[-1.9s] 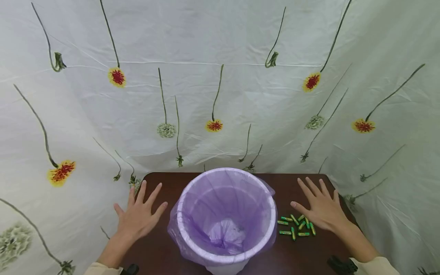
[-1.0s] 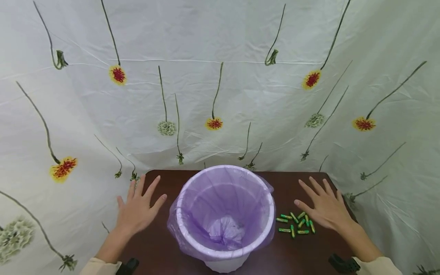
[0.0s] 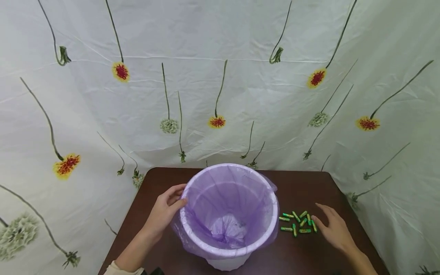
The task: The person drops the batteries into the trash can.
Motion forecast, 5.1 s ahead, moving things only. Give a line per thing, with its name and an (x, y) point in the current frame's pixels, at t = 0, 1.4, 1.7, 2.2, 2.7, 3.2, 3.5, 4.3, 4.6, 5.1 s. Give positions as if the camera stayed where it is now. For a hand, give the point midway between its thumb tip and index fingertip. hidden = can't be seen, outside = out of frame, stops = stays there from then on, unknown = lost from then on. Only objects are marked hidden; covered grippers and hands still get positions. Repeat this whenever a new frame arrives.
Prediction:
green and gold battery: (305, 231) (304, 232) (306, 236) (313, 234) (315, 226) (313, 215) (310, 207) (297, 183) (281, 176) (249, 175)
right hand: (304, 209) (298, 234) (300, 237) (308, 234) (309, 226) (305, 215) (302, 208) (290, 184) (274, 177) (243, 175)

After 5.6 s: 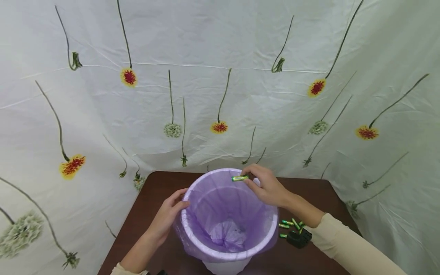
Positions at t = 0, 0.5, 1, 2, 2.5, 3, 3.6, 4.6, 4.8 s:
green and gold battery: (240, 179) (224, 240) stops
right hand: (233, 178) (230, 173) (238, 175) (283, 187) (295, 198) (307, 218) (310, 236) stops

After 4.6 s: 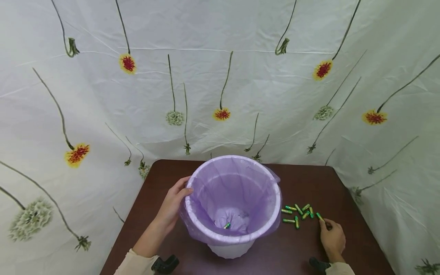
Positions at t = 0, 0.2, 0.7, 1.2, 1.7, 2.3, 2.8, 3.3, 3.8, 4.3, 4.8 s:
green and gold battery: (320, 218) (320, 217) (324, 220) (323, 216) (322, 210) (316, 193) (307, 176) (282, 163) (261, 160) (248, 155) (237, 155)
right hand: (314, 221) (315, 220) (318, 220) (315, 216) (314, 210) (308, 192) (298, 175) (274, 163) (253, 160) (240, 155) (229, 154)

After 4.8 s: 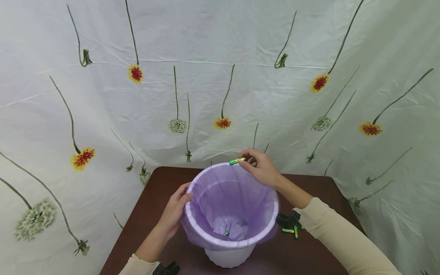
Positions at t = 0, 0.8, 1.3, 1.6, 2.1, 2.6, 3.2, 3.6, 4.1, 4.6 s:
green and gold battery: (237, 161) (224, 223) stops
right hand: (229, 160) (235, 158) (254, 159) (267, 159) (288, 163) (308, 169) (318, 187) (318, 199) (311, 207) (306, 220)

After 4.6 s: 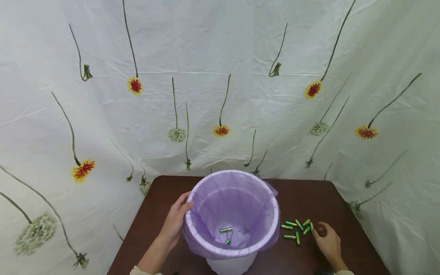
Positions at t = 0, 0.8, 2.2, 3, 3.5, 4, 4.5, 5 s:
green and gold battery: (312, 226) (313, 227) (316, 216) (308, 202) (303, 197) (300, 192) (294, 187) (280, 176)
right hand: (307, 225) (305, 231) (312, 218) (303, 203) (298, 197) (295, 193) (289, 187) (274, 177)

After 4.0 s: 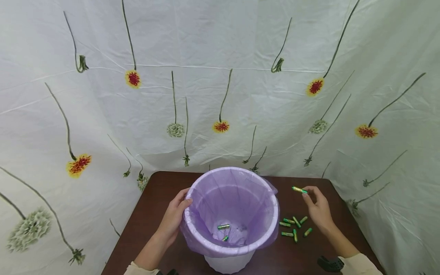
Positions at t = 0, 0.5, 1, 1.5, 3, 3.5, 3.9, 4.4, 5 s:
green and gold battery: (300, 190) (294, 185) (281, 174) (262, 164) (219, 232) stops
right hand: (294, 191) (288, 185) (274, 175) (258, 165) (260, 170) (270, 176) (283, 183) (294, 191) (298, 215)

